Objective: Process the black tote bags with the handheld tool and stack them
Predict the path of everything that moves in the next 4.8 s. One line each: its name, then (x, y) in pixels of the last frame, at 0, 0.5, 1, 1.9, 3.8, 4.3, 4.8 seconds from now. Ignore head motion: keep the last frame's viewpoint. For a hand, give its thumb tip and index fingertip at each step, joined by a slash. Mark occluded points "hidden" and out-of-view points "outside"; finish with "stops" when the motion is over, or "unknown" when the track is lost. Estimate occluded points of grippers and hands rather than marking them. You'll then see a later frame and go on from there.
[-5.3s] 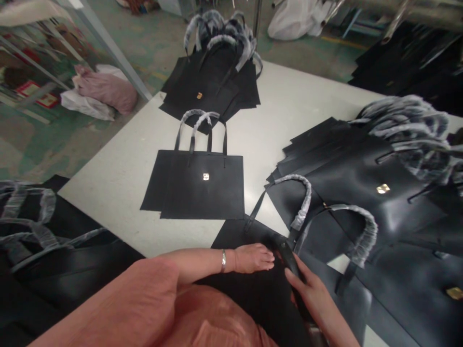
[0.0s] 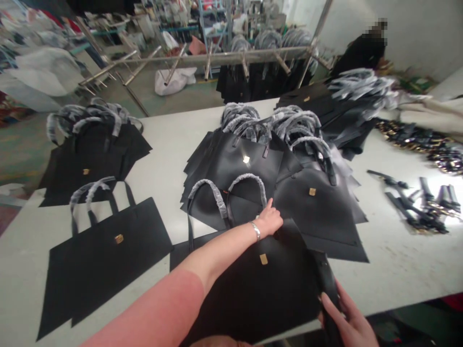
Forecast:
black handheld nozzle tool: (328, 292) (321, 298) (314, 304) (302, 279) (231, 263) (248, 269) (266, 277)
black tote bag with gold clasp: (268, 278) outside (269, 322) (253, 303) (253, 303) (238, 260) (126, 261)
left hand: (272, 231)/(274, 225) (286, 270)/(276, 273) (264, 310)/(270, 287) (263, 312)/(269, 291) (256, 310)/(261, 311) (242, 263)/(237, 260) (93, 244)/(92, 241)

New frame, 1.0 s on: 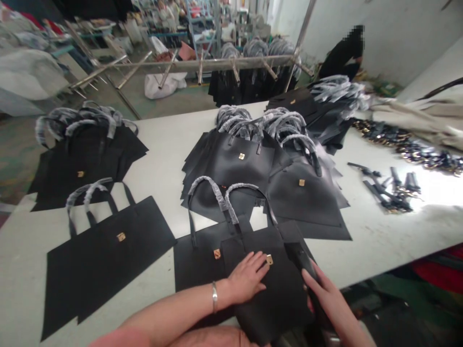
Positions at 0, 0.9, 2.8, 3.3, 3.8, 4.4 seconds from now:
black handheld nozzle tool: (307, 275) (297, 255) (234, 247) (249, 251) (265, 256) hidden
black tote bag with gold clasp: (271, 284) (257, 271) (257, 271) (243, 242) (143, 249) (129, 251)
left hand: (266, 288)/(269, 267) (265, 289)/(269, 271) (258, 289)/(263, 290) (243, 249)/(239, 247) (101, 237)/(99, 236) (221, 259)/(222, 243)
right hand: (303, 268)/(306, 258) (288, 248)/(294, 238) (226, 246)/(233, 231) unknown

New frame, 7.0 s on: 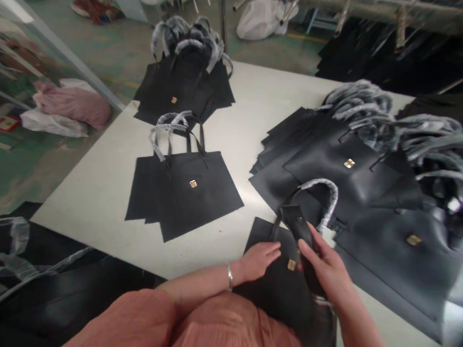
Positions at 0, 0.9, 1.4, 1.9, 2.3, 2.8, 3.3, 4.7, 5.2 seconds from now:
black handheld nozzle tool: (304, 246) outside outside outside outside outside (334, 338) hidden hidden
black tote bag with gold clasp: (282, 284) (281, 271) (286, 274) (282, 265) (278, 268) (267, 257) (263, 253) (265, 254) outside
left hand: (270, 258)/(279, 253) (244, 227)/(242, 217) (317, 291)/(318, 287) (325, 295)/(320, 292) (321, 283)/(322, 282) (320, 287)/(313, 280) (308, 272)/(309, 271) (282, 225)/(287, 208) (392, 305)/(372, 293)
right hand: (297, 238)/(302, 222) outside outside outside outside/(340, 343) outside/(342, 340) (341, 341)/(330, 317) unknown

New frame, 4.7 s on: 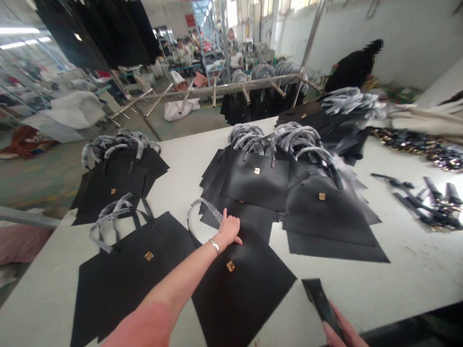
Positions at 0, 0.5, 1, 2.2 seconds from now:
black handheld nozzle tool: hidden hidden (359, 314) (284, 266)
black tote bag with gold clasp: (239, 282) (346, 299) (262, 289) (257, 290)
left hand: (242, 244)/(239, 226) (268, 257)/(262, 257) (255, 276)/(259, 267) (258, 298)/(261, 280)

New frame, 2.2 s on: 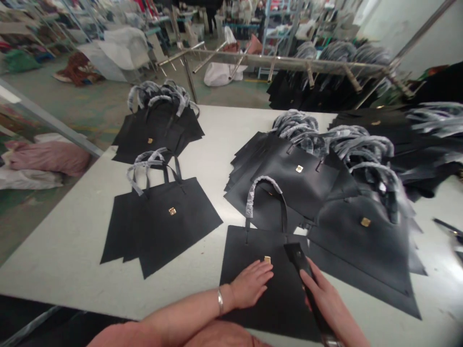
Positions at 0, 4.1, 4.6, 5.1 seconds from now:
black handheld nozzle tool: (305, 275) outside outside (347, 328)
left hand: (266, 289)/(273, 275) (290, 296)/(302, 283) (291, 296)/(301, 282) (299, 329)/(309, 309)
right hand: (300, 266)/(301, 257) (343, 336)/(335, 322) (347, 343)/(339, 324) (346, 310)/(341, 296)

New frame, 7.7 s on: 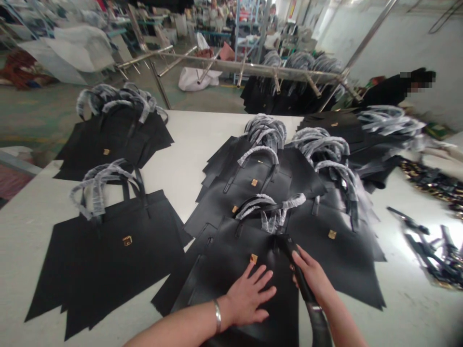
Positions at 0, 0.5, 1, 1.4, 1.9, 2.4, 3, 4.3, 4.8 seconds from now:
black handheld nozzle tool: (299, 270) (299, 269) (285, 269) (278, 272) (278, 281) (256, 256) (256, 258) (245, 258) (259, 270)
black tote bag with gold clasp: (251, 284) (251, 284) (251, 284) (246, 282) (249, 290) (242, 287) (243, 290) (245, 292) (244, 296)
left hand: (270, 317)/(277, 290) (270, 316)/(277, 290) (246, 269)/(251, 255) (233, 229)/(232, 220) (231, 247)/(229, 240) (230, 245)/(231, 235) (232, 248)/(233, 236) (239, 258)/(242, 240) (242, 261)/(241, 234)
right hand: (293, 254)/(292, 247) (290, 257)/(289, 249) (280, 259)/(281, 249) (275, 270)/(279, 258) (274, 276)/(278, 261) (250, 250)/(254, 238) (253, 251)/(258, 239) (239, 260)/(245, 239) (253, 267)/(256, 246)

